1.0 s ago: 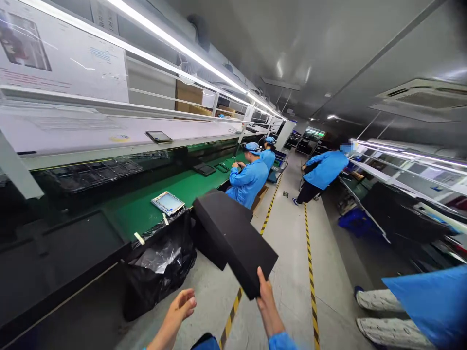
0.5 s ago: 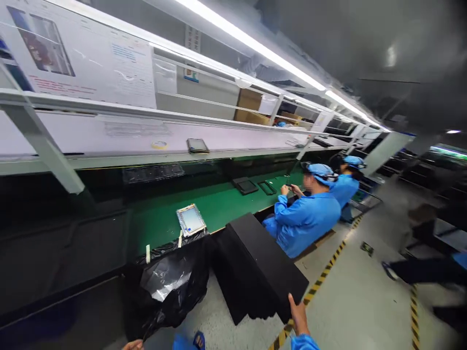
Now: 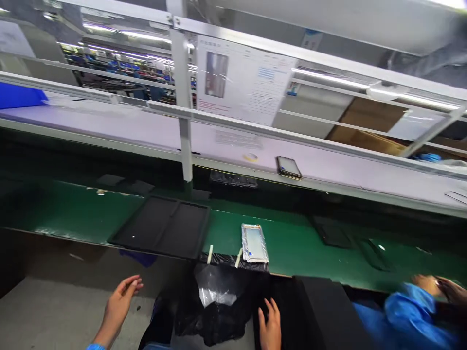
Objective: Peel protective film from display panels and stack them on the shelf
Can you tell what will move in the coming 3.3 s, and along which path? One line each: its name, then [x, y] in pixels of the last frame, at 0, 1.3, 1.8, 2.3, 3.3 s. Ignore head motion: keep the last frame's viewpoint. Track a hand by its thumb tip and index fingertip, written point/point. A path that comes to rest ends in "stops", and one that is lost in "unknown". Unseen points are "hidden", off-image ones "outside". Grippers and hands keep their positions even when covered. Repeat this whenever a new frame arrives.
silver-backed LCD panel: [140, 187] [153, 183] [136, 166] [142, 202] hidden
dark glossy LCD panel: hidden hidden [228, 189] [182, 216] hidden
left hand: [140, 278]/[139, 278] [152, 180]/[143, 183] [126, 168]/[124, 168] [146, 192]/[145, 196] unknown

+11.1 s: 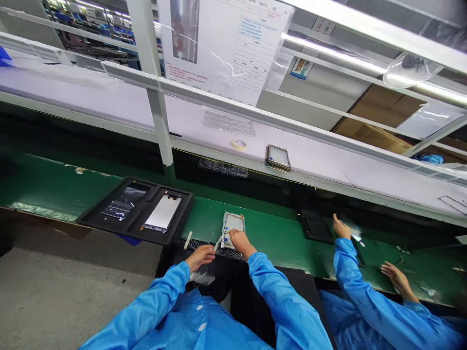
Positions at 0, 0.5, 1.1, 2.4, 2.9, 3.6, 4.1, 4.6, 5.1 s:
gold-framed glass panel: [233, 229] [231, 227] [215, 244] [157, 286] [103, 269] [156, 268] [276, 188] [280, 158] [278, 156]
clear protective film: [233, 229] [231, 227] [215, 244] [173, 284] hidden hidden hidden hidden hidden
left hand: [216, 248]/[213, 248] [218, 224]/[227, 229] [210, 235]/[221, 240] [148, 283]/[162, 267] [106, 273]/[113, 275] [155, 261]/[161, 264] [212, 256]/[216, 257] [206, 254]/[209, 257] [203, 256]/[205, 258]
right hand: [234, 237]/[231, 234] [231, 237]/[227, 232] [208, 268]/[210, 268] [185, 296]/[192, 287] unknown

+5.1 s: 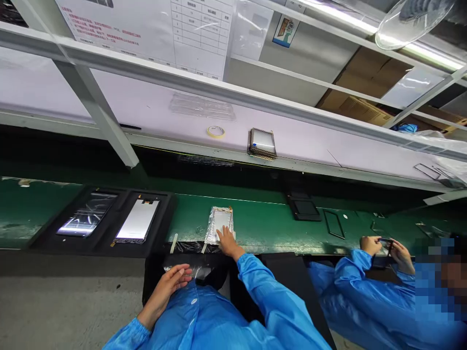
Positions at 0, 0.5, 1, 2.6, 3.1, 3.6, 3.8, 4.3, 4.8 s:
gold-framed glass panel: [220, 224] [220, 225] [192, 260] [158, 299] [84, 299] [109, 308] [143, 285] [260, 168] [265, 142]
clear protective film: [220, 224] [215, 228] [193, 259] [171, 289] [184, 277] [184, 266] hidden hidden hidden
left hand: [184, 268]/[189, 267] [177, 254]/[190, 260] [181, 256]/[194, 264] [143, 305]/[153, 294] [90, 301]/[102, 295] [108, 311]/[120, 307] [142, 285]/[151, 281] [194, 257]/[201, 254] [181, 259]/[186, 257]
right hand: [222, 246]/[217, 230] [216, 250]/[207, 238] [180, 296]/[183, 283] [183, 288]/[191, 286] [193, 270]/[197, 274] [194, 259]/[196, 260] [187, 266]/[184, 269] [272, 177]/[273, 170] [279, 141]/[281, 140]

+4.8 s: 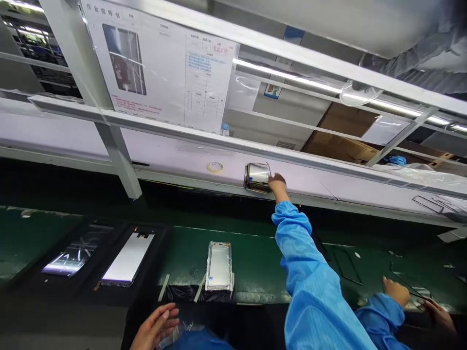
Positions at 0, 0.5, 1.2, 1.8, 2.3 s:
gold-framed glass panel: [219, 265] [219, 265] [215, 261] [189, 296] [171, 326]
clear protective film: [219, 265] [219, 265] [215, 261] [189, 296] [209, 275]
left hand: [168, 306]/[174, 304] [166, 312]/[172, 311] [171, 300]/[178, 303] [178, 290]/[195, 296] [158, 339]/[172, 304]
right hand: [270, 175]/[272, 174] [220, 286]/[211, 274] [214, 278]/[209, 265] [173, 348]/[175, 325] [233, 270]/[234, 273]

